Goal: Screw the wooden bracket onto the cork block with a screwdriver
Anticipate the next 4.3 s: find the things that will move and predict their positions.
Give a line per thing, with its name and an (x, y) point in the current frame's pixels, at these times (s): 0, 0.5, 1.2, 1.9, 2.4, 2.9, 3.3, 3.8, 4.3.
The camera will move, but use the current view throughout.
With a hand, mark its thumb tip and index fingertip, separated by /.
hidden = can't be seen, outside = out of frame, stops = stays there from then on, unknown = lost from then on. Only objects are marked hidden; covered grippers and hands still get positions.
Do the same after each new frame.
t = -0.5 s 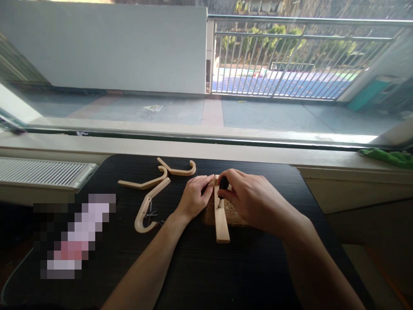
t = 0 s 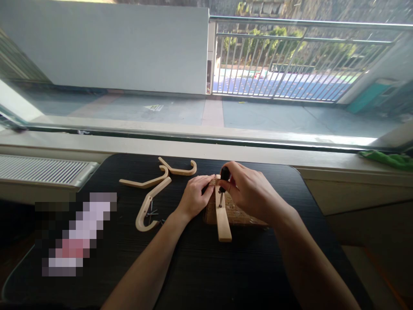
small black-handled screwdriver: (224, 181) (224, 196) (227, 197) (230, 200) (224, 200) (224, 207) (222, 206) stops
right hand: (221, 182)/(225, 179) (222, 202)/(223, 198) (222, 201)/(229, 201) (226, 205)/(239, 206) (226, 197)/(219, 193) (233, 210)/(217, 197) (233, 206)/(219, 199) (225, 204)/(219, 197) (229, 205)/(220, 194)

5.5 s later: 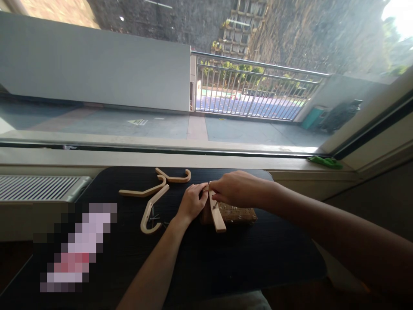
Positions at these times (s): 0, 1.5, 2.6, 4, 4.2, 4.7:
right hand: (214, 196)/(218, 196) (212, 190)/(214, 192) (225, 202)/(214, 198) (220, 196)/(213, 193) (223, 196)/(215, 196) (219, 197)/(217, 195)

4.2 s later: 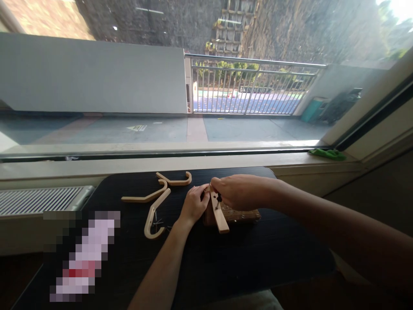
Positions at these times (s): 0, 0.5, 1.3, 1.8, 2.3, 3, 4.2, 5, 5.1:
right hand: (224, 197)/(216, 197) (220, 198)/(218, 196) (221, 198)/(217, 193) (226, 194)/(217, 203) (225, 197)/(219, 198) (224, 198)/(212, 193) (222, 194)/(219, 192) (216, 198)/(218, 194) (215, 197)/(218, 193)

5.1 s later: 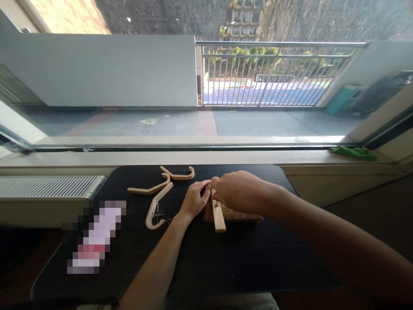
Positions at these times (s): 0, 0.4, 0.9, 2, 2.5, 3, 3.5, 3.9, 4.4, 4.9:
small black-handled screwdriver: (216, 203) (216, 203) hidden (216, 202) (216, 196) (217, 196) (218, 195) (219, 195) (215, 187) (211, 183)
left hand: (208, 188)/(213, 182) (208, 189)/(213, 182) (208, 189)/(213, 185) (208, 189)/(213, 184) (196, 174)/(200, 169) (227, 187)/(218, 185) (224, 185)/(220, 185) (223, 185)/(222, 183) (224, 179)/(222, 177) (219, 174)/(218, 174)
right hand: (214, 195)/(218, 191) (213, 193)/(220, 194) (214, 194)/(218, 197) (214, 195)/(215, 194) (218, 195)/(218, 195) (216, 195)/(216, 198) (228, 183)/(221, 179) (230, 184)/(227, 184) (224, 180)/(223, 182) (225, 172)/(223, 173)

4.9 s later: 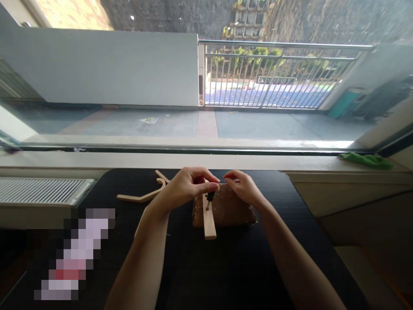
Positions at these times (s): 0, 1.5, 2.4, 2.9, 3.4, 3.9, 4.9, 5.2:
left hand: (221, 187)/(219, 184) (213, 184)/(214, 187) (217, 189)/(216, 191) (215, 189)/(218, 192) (216, 188)/(216, 193) (219, 187)/(210, 188) (216, 187)/(218, 182) (217, 185)/(219, 174)
right hand: (226, 180)/(224, 180) (238, 179)/(235, 182) (238, 179)/(236, 182) (238, 179)/(235, 182) (237, 179)/(235, 182) (237, 179)/(235, 182) (237, 178)/(235, 181) (235, 177)/(233, 172)

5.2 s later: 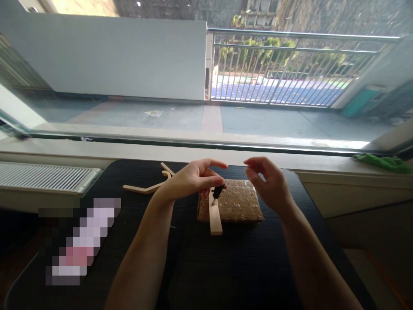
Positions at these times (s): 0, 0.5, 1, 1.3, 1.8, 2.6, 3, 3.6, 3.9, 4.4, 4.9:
left hand: (226, 180)/(227, 169) (225, 179)/(223, 162) (201, 183)/(204, 178) (201, 185)/(204, 179) (202, 186)/(204, 179) stops
right hand: (245, 172)/(242, 167) (222, 186)/(213, 186) (222, 188)/(213, 185) (221, 189)/(216, 186) (216, 192)/(215, 189) (215, 191)/(221, 191) (215, 191)/(222, 191) (218, 193)/(206, 189) (225, 194)/(206, 189) (225, 195)/(210, 194) (222, 194)/(217, 197)

